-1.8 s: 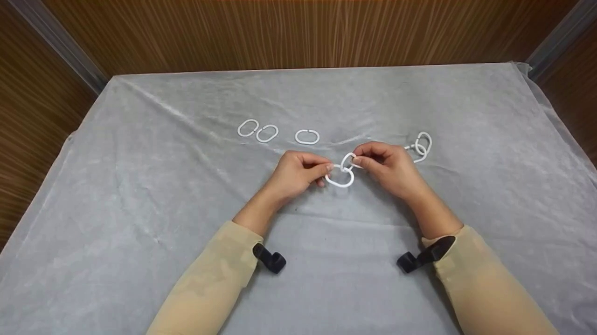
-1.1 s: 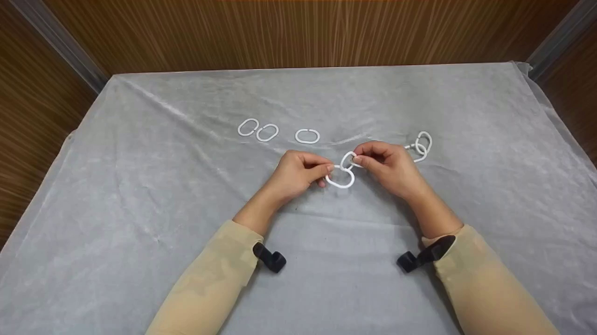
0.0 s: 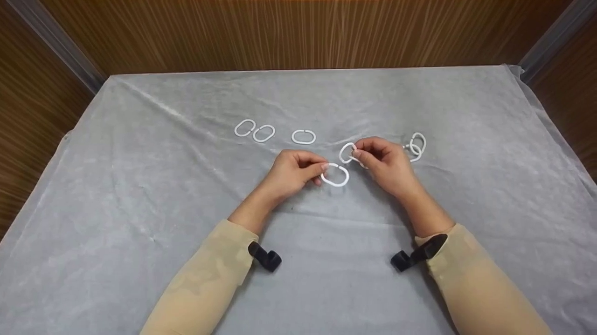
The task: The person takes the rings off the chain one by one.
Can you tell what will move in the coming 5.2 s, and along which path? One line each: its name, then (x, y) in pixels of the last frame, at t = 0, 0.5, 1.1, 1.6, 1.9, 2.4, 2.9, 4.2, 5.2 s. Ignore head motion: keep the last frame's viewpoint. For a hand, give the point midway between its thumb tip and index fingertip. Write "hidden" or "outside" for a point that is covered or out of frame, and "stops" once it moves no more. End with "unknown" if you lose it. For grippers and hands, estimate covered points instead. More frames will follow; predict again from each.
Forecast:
white plastic C-ring: (335, 175) (325, 165) (262, 144) (237, 142) stops
left hand: (333, 164) (322, 155) (261, 133) (236, 132) (235, 136) (234, 137) (233, 137) (296, 129) (337, 148)

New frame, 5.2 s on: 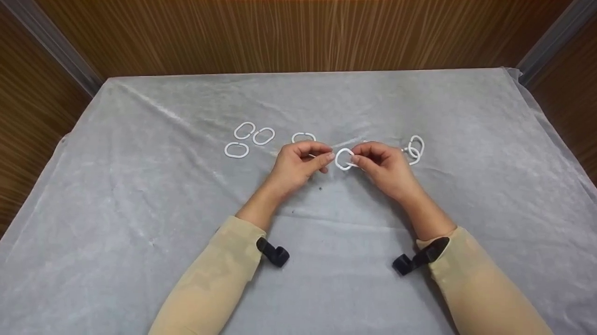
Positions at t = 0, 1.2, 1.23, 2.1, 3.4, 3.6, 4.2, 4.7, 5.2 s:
white plastic C-ring: (344, 159) (340, 164) (340, 164) (332, 154) (330, 151) (329, 150) (327, 146) stops
white plastic C-ring: hidden (355, 163) (355, 164) (348, 159) (350, 156) (349, 155) (346, 153) (347, 151) (348, 148)
chain of white plastic rings: (393, 157) (391, 158) (391, 158) (389, 156) (385, 155) stops
left hand: (337, 151) (337, 160) (337, 159) (329, 151) stops

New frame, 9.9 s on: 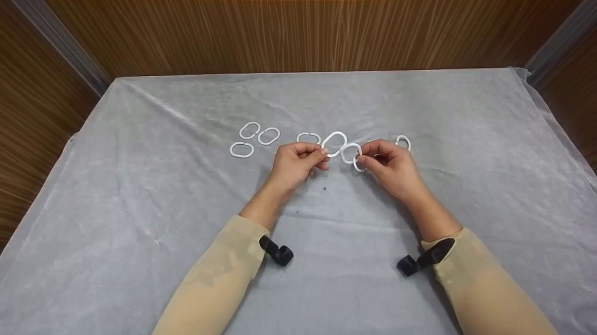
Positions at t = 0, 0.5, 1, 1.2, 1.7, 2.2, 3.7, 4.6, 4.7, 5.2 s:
white plastic C-ring: (334, 144) (329, 138) (307, 124) (285, 117) (232, 115) (222, 127) (226, 136) stops
left hand: (332, 150) (327, 145) (303, 130) (282, 122) (232, 119) (222, 129) (222, 129) (329, 132) (336, 135) (343, 147)

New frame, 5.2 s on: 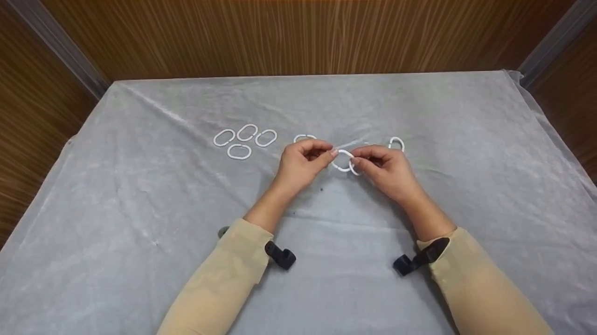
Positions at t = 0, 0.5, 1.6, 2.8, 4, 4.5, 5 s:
white plastic C-ring: (343, 161) (342, 164) (340, 164) (339, 162) (334, 150) stops

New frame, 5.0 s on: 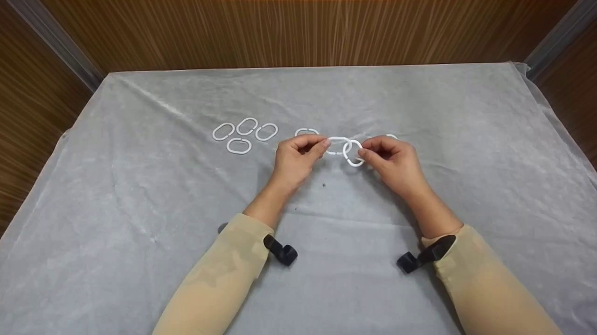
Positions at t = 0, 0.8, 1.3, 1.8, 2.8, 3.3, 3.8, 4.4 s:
left hand: (334, 140) (336, 143) (338, 145) (339, 147) stops

